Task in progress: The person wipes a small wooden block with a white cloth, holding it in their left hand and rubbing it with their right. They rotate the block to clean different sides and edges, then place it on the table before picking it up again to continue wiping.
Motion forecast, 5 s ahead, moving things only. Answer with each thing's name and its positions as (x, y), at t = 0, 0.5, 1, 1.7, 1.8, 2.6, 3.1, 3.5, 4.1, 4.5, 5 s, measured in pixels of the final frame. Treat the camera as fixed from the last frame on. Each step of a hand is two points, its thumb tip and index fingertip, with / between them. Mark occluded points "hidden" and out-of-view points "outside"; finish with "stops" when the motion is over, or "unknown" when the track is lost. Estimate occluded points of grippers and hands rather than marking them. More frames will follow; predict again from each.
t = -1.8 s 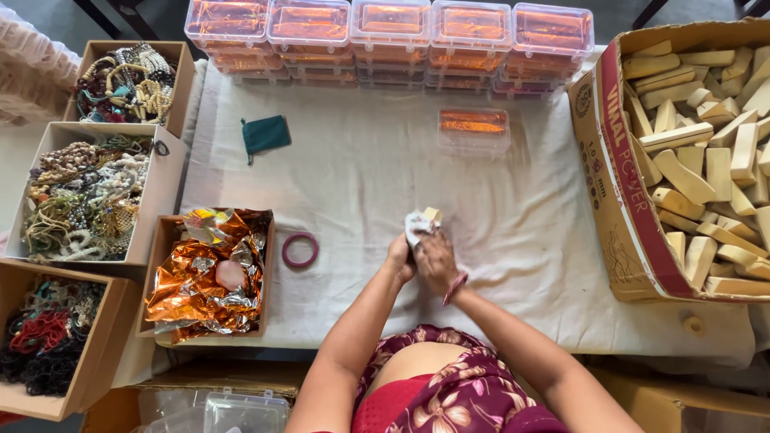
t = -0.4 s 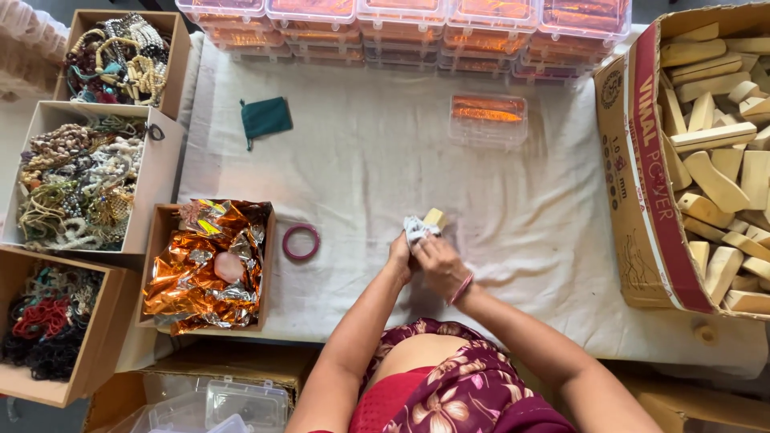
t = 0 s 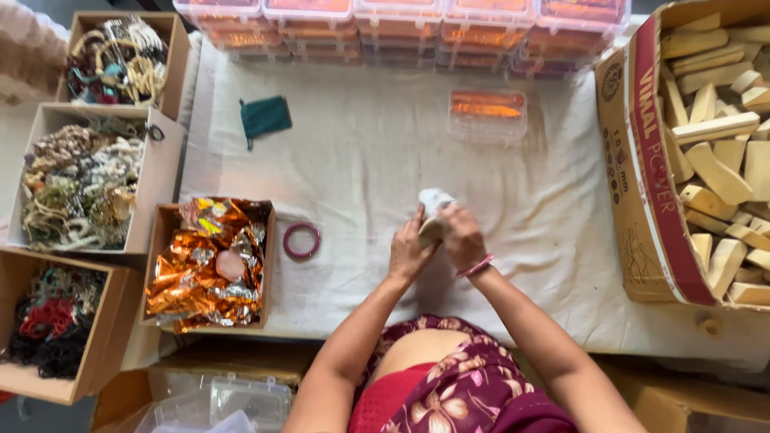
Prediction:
small wooden block: (431, 227) (421, 245) (428, 236) (410, 208) (398, 215) (418, 210) (421, 224) (421, 215) (427, 212) (452, 220) (444, 235)
white cloth: (436, 202) (433, 227) (449, 209) (414, 225) (405, 243) (412, 230) (416, 243) (418, 232) (435, 214) (438, 204) (453, 195)
left hand: (438, 241)/(423, 207) (424, 259)/(404, 218) (429, 251)/(408, 216) (401, 208)/(407, 195) (391, 208)/(395, 197) (410, 214)/(423, 208) (408, 219)/(418, 207) (409, 216)/(424, 209) (421, 224)/(422, 204) (448, 235)/(450, 208) (443, 225)/(446, 207)
right hand: (455, 224)/(447, 204) (433, 251)/(424, 238) (458, 224)/(447, 205) (419, 250)/(421, 223) (422, 258)/(409, 244) (417, 242)/(420, 235) (415, 256)/(414, 243) (418, 254)/(418, 240) (425, 232)/(432, 211) (449, 192)/(435, 197) (455, 197)/(458, 187)

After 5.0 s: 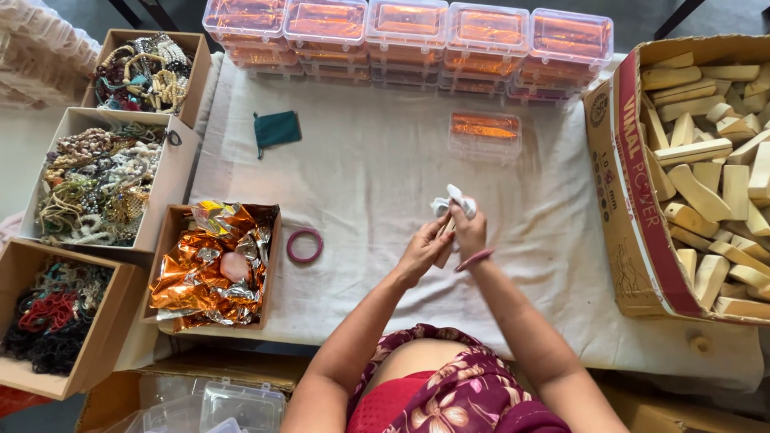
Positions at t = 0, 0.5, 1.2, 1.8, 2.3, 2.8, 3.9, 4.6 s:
small wooden block: (445, 241) (419, 214) (439, 241) (422, 226) (440, 223) (452, 261) (431, 251) (435, 251)
white cloth: (455, 202) (431, 216) (460, 207) (452, 226) (457, 215) (468, 235) (446, 214) (447, 211)
left hand: (445, 230)/(448, 214) (416, 218)/(412, 206) (436, 232)/(445, 221) (422, 217)/(409, 210) (438, 228)/(444, 216) (455, 238)/(463, 230) (424, 230)/(435, 221) (427, 229)/(436, 219)
right hand: (457, 204)/(460, 195) (424, 225)/(430, 202) (453, 214)/(456, 199) (442, 215)/(444, 217) (448, 222)/(461, 201) (507, 201)/(483, 208) (433, 231)/(434, 221) (442, 219)/(447, 210)

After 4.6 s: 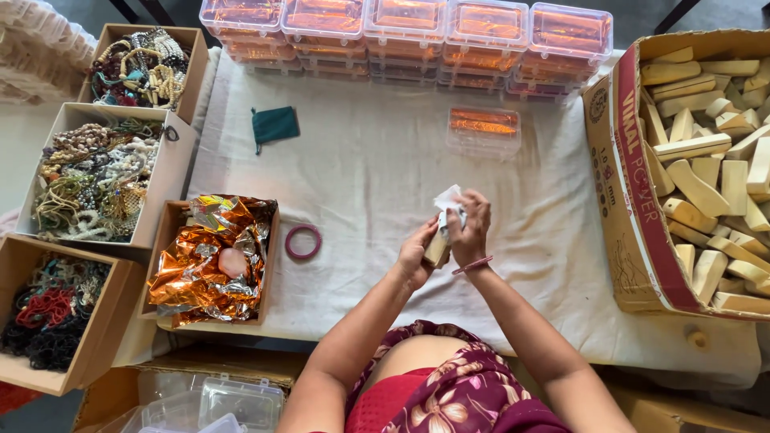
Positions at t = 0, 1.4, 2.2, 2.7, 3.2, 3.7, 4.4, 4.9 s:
small wooden block: (438, 245) (424, 247) (422, 249) (426, 242) (436, 242) (444, 246) (449, 229) (442, 235)
white cloth: (450, 206) (438, 230) (440, 228) (438, 228) (463, 213) (449, 199) stops
left hand: (430, 224)/(439, 214) (425, 254)/(409, 215) (421, 253)/(409, 219) (434, 258)/(408, 215) (439, 251)/(410, 210) (437, 220)/(448, 212) (452, 239)/(445, 216) (446, 220)/(456, 222)
right hand: (445, 214)/(450, 205) (431, 243)/(430, 228) (425, 240)/(427, 225) (436, 222)/(443, 199) (460, 211)/(462, 203) (449, 204)/(465, 177) (451, 198)/(442, 192) (445, 200)/(437, 204)

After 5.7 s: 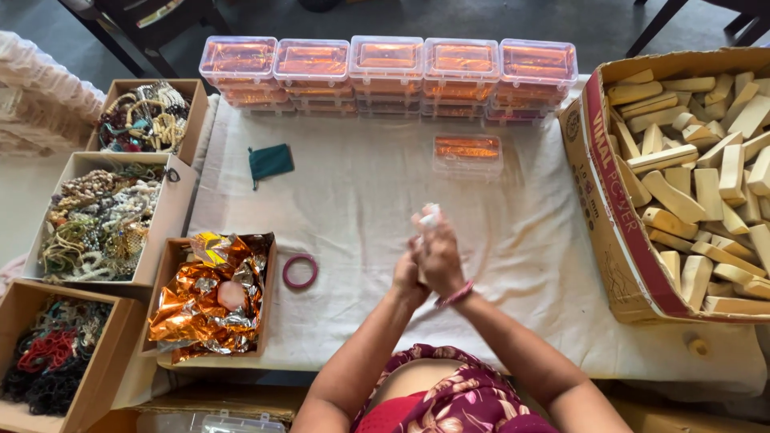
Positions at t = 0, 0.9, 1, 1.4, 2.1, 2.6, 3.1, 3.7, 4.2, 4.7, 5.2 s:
small wooden block: (421, 267) (424, 262) (418, 262) (429, 263) (420, 251) (442, 246) (426, 260) (426, 253) (415, 278) (425, 273) hidden
white cloth: (428, 220) (435, 210) (428, 220) (445, 219) (433, 233) (473, 226) (439, 214) (454, 221) (427, 247) (447, 236) (429, 251)
left hand: (423, 241)/(442, 239) (416, 242)/(433, 238) (412, 240)/(427, 236) (421, 246)/(436, 241) (418, 239)/(425, 230) (425, 244)/(423, 243) (424, 247)/(437, 239) (418, 248)/(433, 249) (416, 260)/(429, 264) (418, 262)/(428, 268) (413, 262)/(424, 268)
right hand: (415, 240)/(416, 219) (429, 218)/(427, 203) (413, 244)/(421, 216) (438, 221)/(441, 205) (423, 244)/(432, 221) (456, 223)/(458, 218) (424, 240)/(429, 211) (452, 218)/(448, 218) (408, 280)/(409, 254) (427, 251)/(434, 232) (400, 278)/(408, 253)

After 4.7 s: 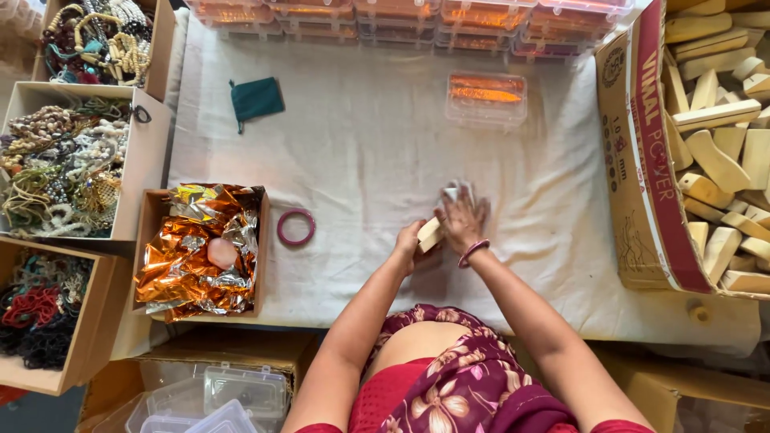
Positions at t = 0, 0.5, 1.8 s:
white cloth: (457, 194) (438, 211) (453, 191)
right hand: (435, 211)/(443, 188) (406, 240)/(414, 211) (420, 214)/(431, 190)

